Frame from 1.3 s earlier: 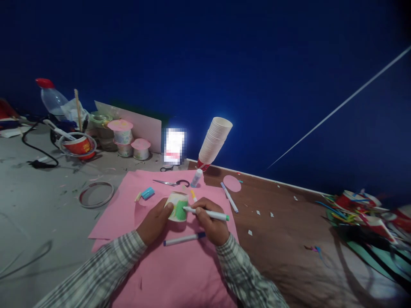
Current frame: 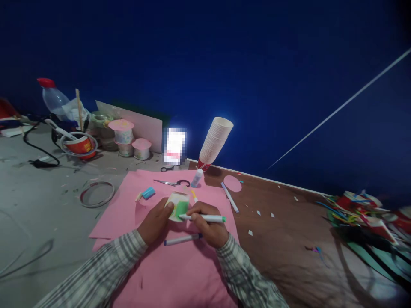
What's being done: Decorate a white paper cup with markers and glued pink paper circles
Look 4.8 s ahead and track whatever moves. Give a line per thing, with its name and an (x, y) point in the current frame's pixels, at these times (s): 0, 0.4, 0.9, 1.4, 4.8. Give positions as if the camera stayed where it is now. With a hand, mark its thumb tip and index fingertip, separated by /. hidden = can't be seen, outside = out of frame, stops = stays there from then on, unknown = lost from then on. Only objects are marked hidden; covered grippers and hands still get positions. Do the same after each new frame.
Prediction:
white paper cup colored green: (179, 207) (179, 208) (179, 207) (178, 206) (172, 200)
green marker with white barrel: (204, 218) (201, 222) (204, 220) (206, 218) (216, 207)
left hand: (173, 202)/(179, 203) (174, 203)/(179, 203) (173, 201)/(179, 203) (172, 200)/(179, 202) (161, 193)/(163, 218)
right hand: (193, 214)/(186, 217) (190, 216)/(184, 220) (194, 214)/(188, 219) (196, 213)/(190, 217) (209, 199)/(202, 197)

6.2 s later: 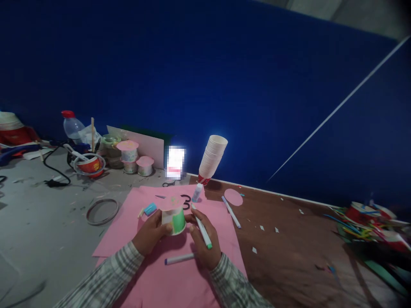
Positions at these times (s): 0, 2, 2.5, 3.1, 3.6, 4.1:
white paper cup colored green: (174, 222) (178, 215) (178, 218) (183, 240) (184, 237) (185, 236)
green marker with white barrel: (202, 229) (199, 230) (197, 232) (212, 217) (205, 221) (208, 218)
left hand: (174, 226)/(176, 209) (176, 226)/(177, 207) (174, 223)/(177, 210) (177, 237)/(186, 241) (180, 233)/(189, 219) (181, 234)/(186, 213)
right hand: (192, 228)/(193, 210) (188, 232)/(195, 210) (186, 235)/(193, 211) (207, 218)/(204, 202) (205, 224)/(195, 207) (203, 220)/(201, 202)

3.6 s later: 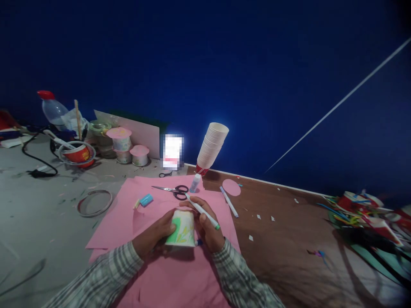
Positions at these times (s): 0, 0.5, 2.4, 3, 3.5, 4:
white paper cup colored green: (182, 228) (182, 228) (186, 222) (198, 220) (190, 215) (187, 217)
green marker with white barrel: (204, 213) (206, 209) (202, 210) (211, 204) (207, 208) (206, 213)
pink paper circle: hidden hidden (168, 212) (171, 209) (168, 206) (166, 204)
left hand: (177, 225)/(186, 210) (178, 226)/(183, 204) (175, 216)/(178, 207) (165, 207)/(156, 218) (160, 204)/(155, 216) (162, 205)/(160, 198)
right hand: (203, 216)/(193, 198) (201, 212)/(199, 193) (191, 209)/(191, 200) (198, 210)/(202, 191) (194, 216)/(201, 191) (192, 220)/(199, 195)

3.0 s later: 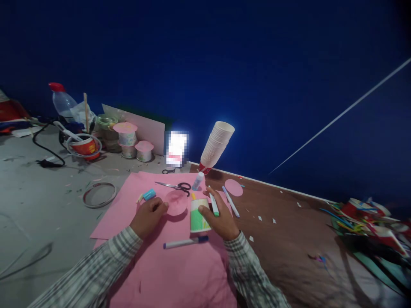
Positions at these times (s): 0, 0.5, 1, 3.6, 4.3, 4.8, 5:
white paper cup colored green: (200, 216) (193, 212) (190, 213) (186, 221) stops
green marker with white barrel: (213, 202) (210, 206) (208, 211) (180, 253) (178, 251) (183, 274) (196, 252)
left hand: (167, 203)/(159, 213) (163, 199)/(158, 211) (165, 200)/(163, 193) unknown
right hand: (201, 207)/(205, 189) (197, 213)/(204, 188) (194, 217)/(203, 192) (171, 259)/(165, 239) (168, 251)/(161, 236) (165, 257)/(162, 231) unknown

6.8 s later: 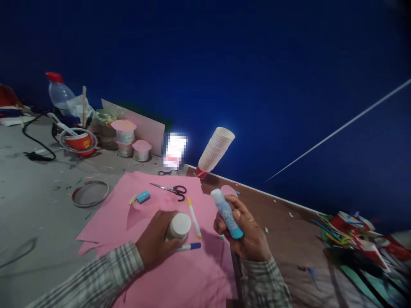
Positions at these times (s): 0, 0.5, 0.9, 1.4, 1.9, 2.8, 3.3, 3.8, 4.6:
white paper cup colored green: (179, 227) (180, 227) (180, 227) (180, 227) (180, 227) (180, 228) (180, 228) (176, 228) (173, 218)
blue and white glue stick: (227, 214) (221, 213) (215, 220) (206, 226) (204, 207) (182, 229) (206, 218) (187, 224) (199, 223)
right hand: (235, 212)/(225, 198) (242, 251)/(224, 201) (209, 220)/(208, 217) (199, 222)/(198, 222) (198, 207)/(195, 206) (172, 236)/(170, 233) (197, 224)/(194, 215) (177, 229)/(175, 225) (189, 225)/(189, 215)

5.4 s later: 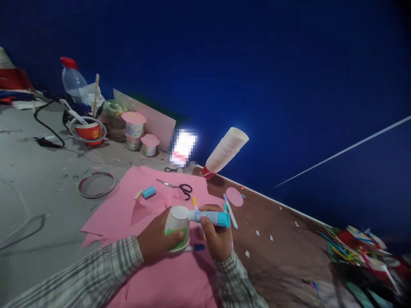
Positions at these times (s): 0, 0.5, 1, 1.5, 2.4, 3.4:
white paper cup colored green: (177, 228) (176, 234) (180, 233) (179, 225) (188, 239) (189, 253)
blue and white glue stick: (209, 218) (210, 215) (209, 207) (201, 239) (210, 214) (207, 223)
left hand: (187, 233)/(183, 221) (182, 243)/(185, 228) (189, 246)/(186, 228) (186, 239)/(180, 228) (191, 259)/(188, 230) (188, 266)/(196, 239)
right hand: (203, 216)/(200, 211) (205, 212)/(201, 209) (209, 210)/(206, 199) (187, 238)/(185, 232) (209, 214)/(203, 208) (208, 218)/(200, 222)

